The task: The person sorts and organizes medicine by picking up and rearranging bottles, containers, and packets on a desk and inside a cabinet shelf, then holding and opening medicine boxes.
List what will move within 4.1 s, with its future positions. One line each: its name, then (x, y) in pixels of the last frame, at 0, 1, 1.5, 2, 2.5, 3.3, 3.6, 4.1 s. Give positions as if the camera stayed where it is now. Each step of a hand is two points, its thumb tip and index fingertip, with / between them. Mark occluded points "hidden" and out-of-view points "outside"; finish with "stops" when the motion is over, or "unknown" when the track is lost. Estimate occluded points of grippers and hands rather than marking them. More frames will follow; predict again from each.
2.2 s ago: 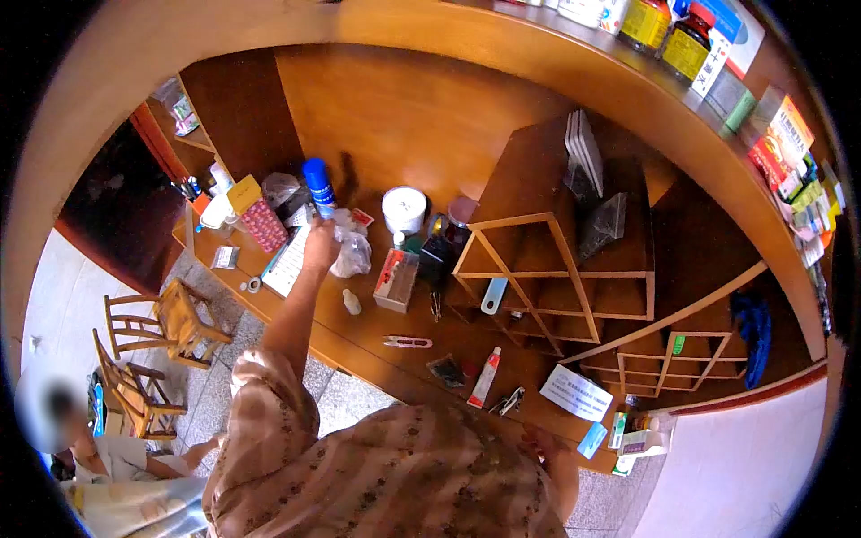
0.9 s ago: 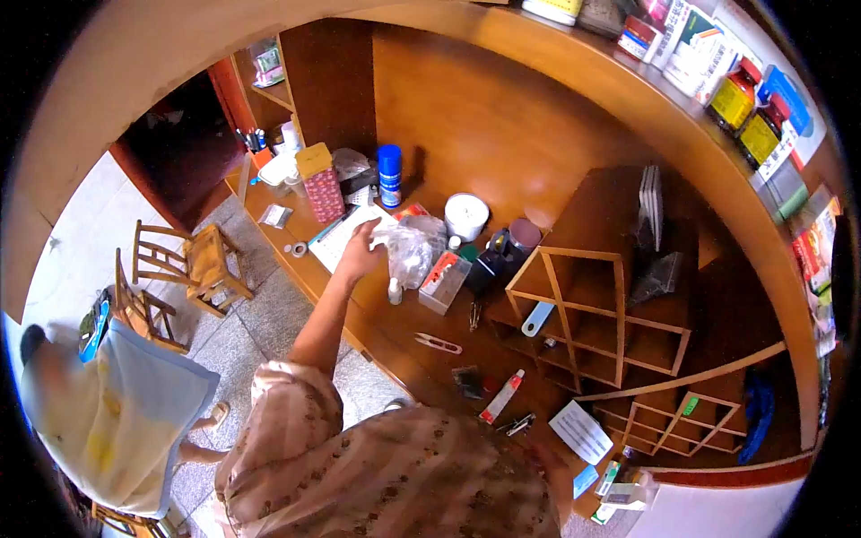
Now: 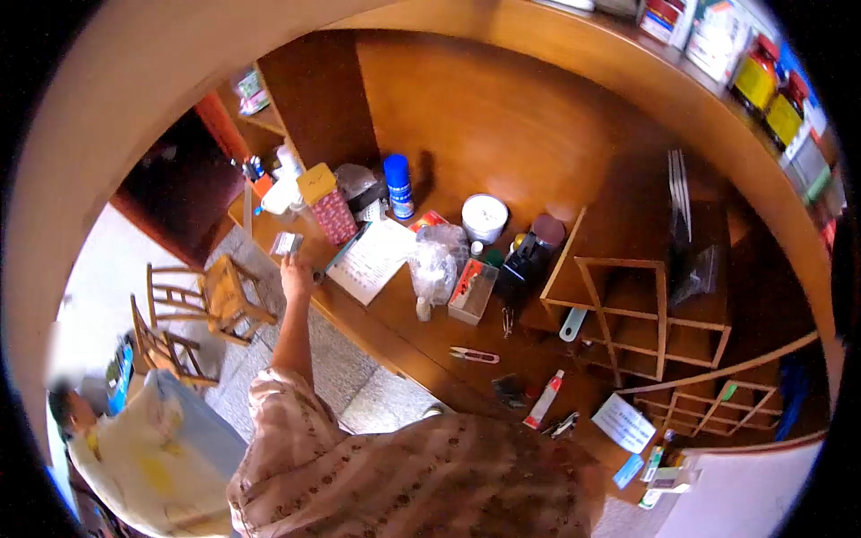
small clear zip pouch with white label: (287, 243) (354, 254) (536, 377) (533, 381) (532, 365) (395, 316) (401, 311) (399, 307)
left hand: (308, 261)/(300, 251) (330, 270)/(341, 258) (480, 384)/(506, 363) (494, 405)/(502, 398) (487, 396)/(507, 388) (384, 319)/(379, 317) (384, 302)/(379, 295) (404, 340)/(399, 325)
right hand: (558, 461)/(560, 440) (546, 448)/(549, 429) (555, 385)/(550, 369) (565, 393)/(560, 369) (536, 403)/(537, 393) (554, 434)/(555, 418) (551, 433)/(549, 418) (538, 435)/(540, 417)

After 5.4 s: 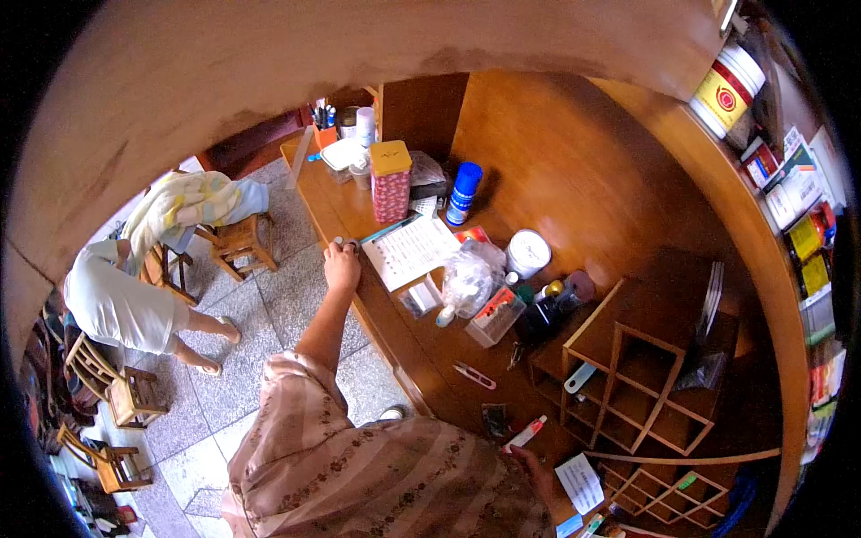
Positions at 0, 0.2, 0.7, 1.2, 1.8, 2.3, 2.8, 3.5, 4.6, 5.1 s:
small gray tape roll: (351, 247) (353, 250) (404, 282) (428, 319) (467, 344) (634, 332) (634, 325) (795, 199) hidden hidden
left hand: (354, 254)/(352, 246) (353, 259)/(349, 253) (377, 290)/(405, 276) (394, 317)/(431, 312) (461, 376)/(451, 348) (618, 381)/(630, 337) (625, 373)/(637, 293) (796, 231)/(814, 212) unknown

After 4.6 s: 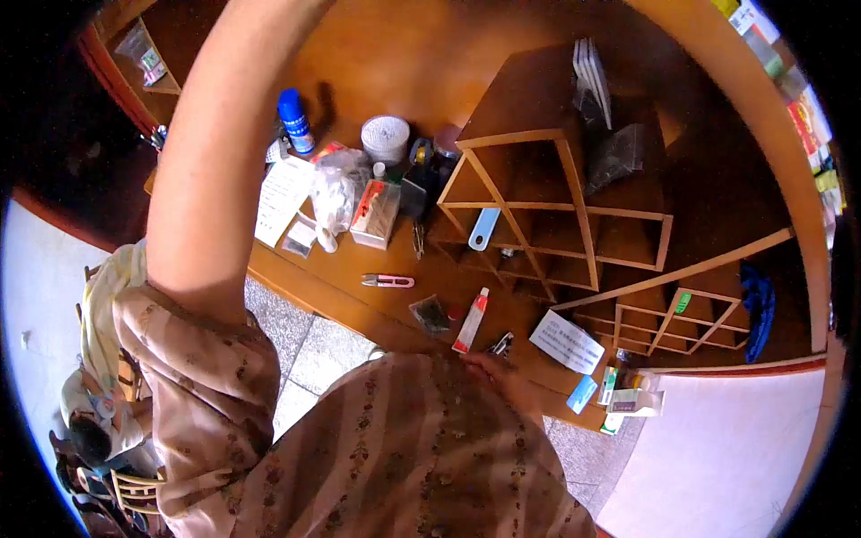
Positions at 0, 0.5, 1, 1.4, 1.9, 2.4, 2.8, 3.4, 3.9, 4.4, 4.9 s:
knotted clear plastic bag of dried herbs: (339, 187) (339, 187) (339, 187) (339, 187) (341, 179) (314, 152) (336, 176) (396, 253) (407, 267) (402, 239) (423, 276)

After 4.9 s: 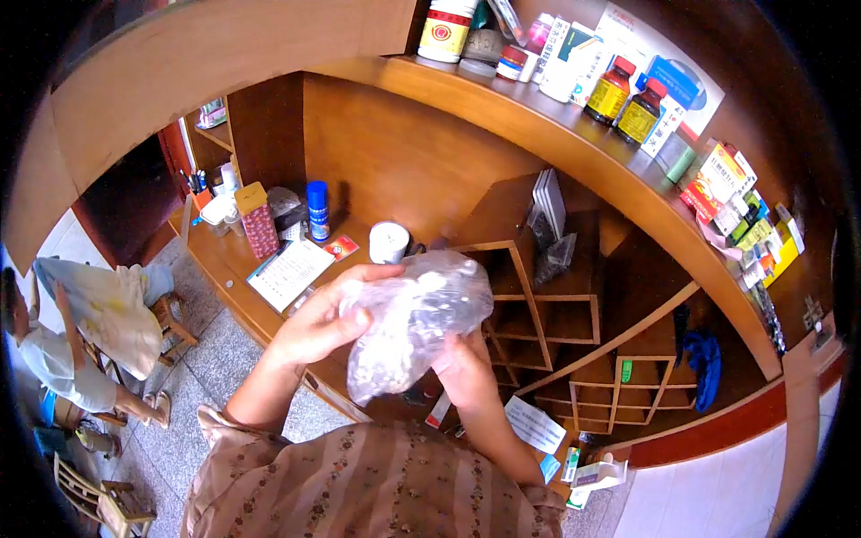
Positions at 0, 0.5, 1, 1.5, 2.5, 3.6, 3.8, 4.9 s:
knotted clear plastic bag of dried herbs: (417, 323) (466, 335) (448, 322) (447, 319) (435, 289) (645, 428) (665, 439) (620, 434)
left hand: (370, 311)/(391, 277) (386, 320)/(433, 313) (401, 333)/(408, 283) (414, 366)/(398, 282) (418, 361)/(400, 302) (616, 392)/(653, 388) (647, 391)/(681, 404) (595, 440)/(617, 419)
right hand: (446, 334)/(449, 293) (478, 336)/(453, 311) (517, 346)/(524, 294) (477, 324)/(490, 285) (479, 293)/(447, 281) (693, 467)/(730, 401) (677, 527)/(717, 481) (597, 475)/(666, 466)

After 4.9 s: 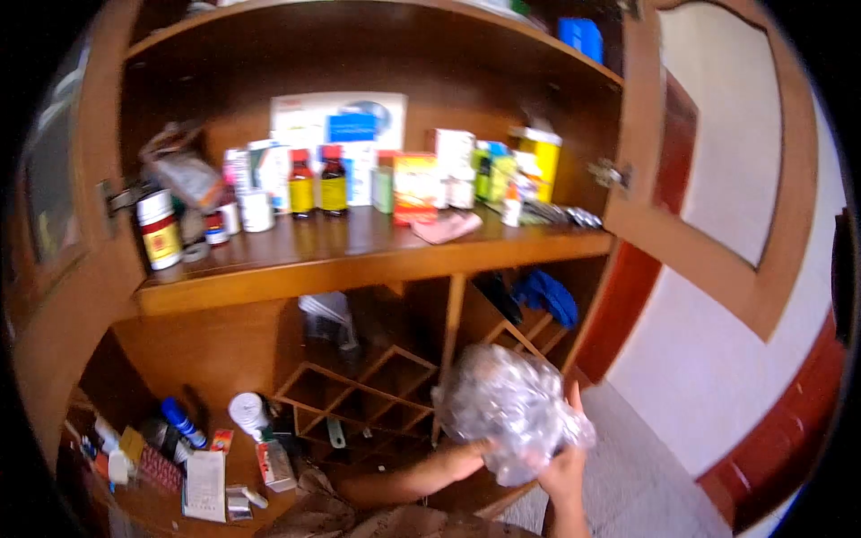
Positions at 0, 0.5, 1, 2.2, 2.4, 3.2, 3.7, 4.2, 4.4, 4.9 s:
knotted clear plastic bag of dried herbs: (507, 410) (496, 413) (428, 480) (313, 486) (319, 488) (318, 490) (331, 490) (327, 483) (323, 475) (313, 469)
dark brown bottle with red cap and yellow label: (332, 184) (332, 184) (332, 184) (341, 184) (356, 186) (333, 184) stops
amber bottle with red cap and yellow label: (301, 187) (301, 187) (301, 187) (301, 187) (301, 187) (303, 177) (369, 191) (379, 184) stops
small white pill bottle: (257, 211) (257, 211) (257, 211) (257, 211) (257, 211) (257, 211) (257, 211) (257, 211) (257, 215) (403, 98)
left hand: (484, 435)/(498, 401) (422, 503)/(381, 376) (421, 509)/(401, 415) (279, 508)/(268, 474) (282, 508)/(271, 475) (283, 511)/(274, 478) (292, 502)/(284, 484) (287, 502)/(284, 475) (284, 500)/(283, 471) (270, 483)/(270, 463)
right hand: (514, 452)/(567, 395) (545, 408)/(552, 390) (436, 462)/(429, 448) (343, 164)/(343, 147) (356, 165)/(357, 147) (293, 154)/(306, 140) (359, 163)/(363, 142) (267, 179)/(270, 158) (236, 211)/(244, 191) (391, 91)/(405, 78)

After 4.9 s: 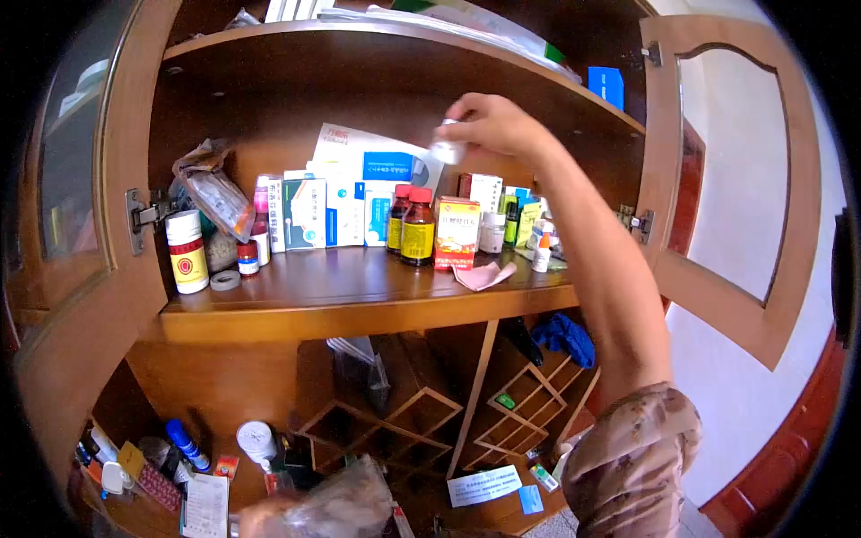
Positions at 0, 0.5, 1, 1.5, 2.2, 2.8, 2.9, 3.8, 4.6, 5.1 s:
knotted clear plastic bag of dried herbs: (336, 504) (321, 234) (341, 219) (336, 225) stops
small white pill bottle: (448, 143) (520, 179) (549, 195) (515, 177) (527, 169) (531, 157) (550, 148) (564, 199) (575, 240) hidden
left hand: (294, 519)/(295, 498) (263, 169)/(269, 168) (343, 195)/(347, 177) (330, 178)/(332, 142) (315, 162)/(299, 173) (312, 168)/(299, 179) (308, 164)/(293, 179) (296, 166)/(284, 183) (299, 165)/(285, 185) unknown
right hand: (439, 136)/(450, 122) (524, 170)/(527, 157) (549, 187)/(550, 175) (513, 172)/(522, 167) (526, 163)/(534, 156) (532, 154)/(543, 150) (551, 141)/(560, 141) (568, 191)/(574, 188) (573, 229)/(572, 221) unknown

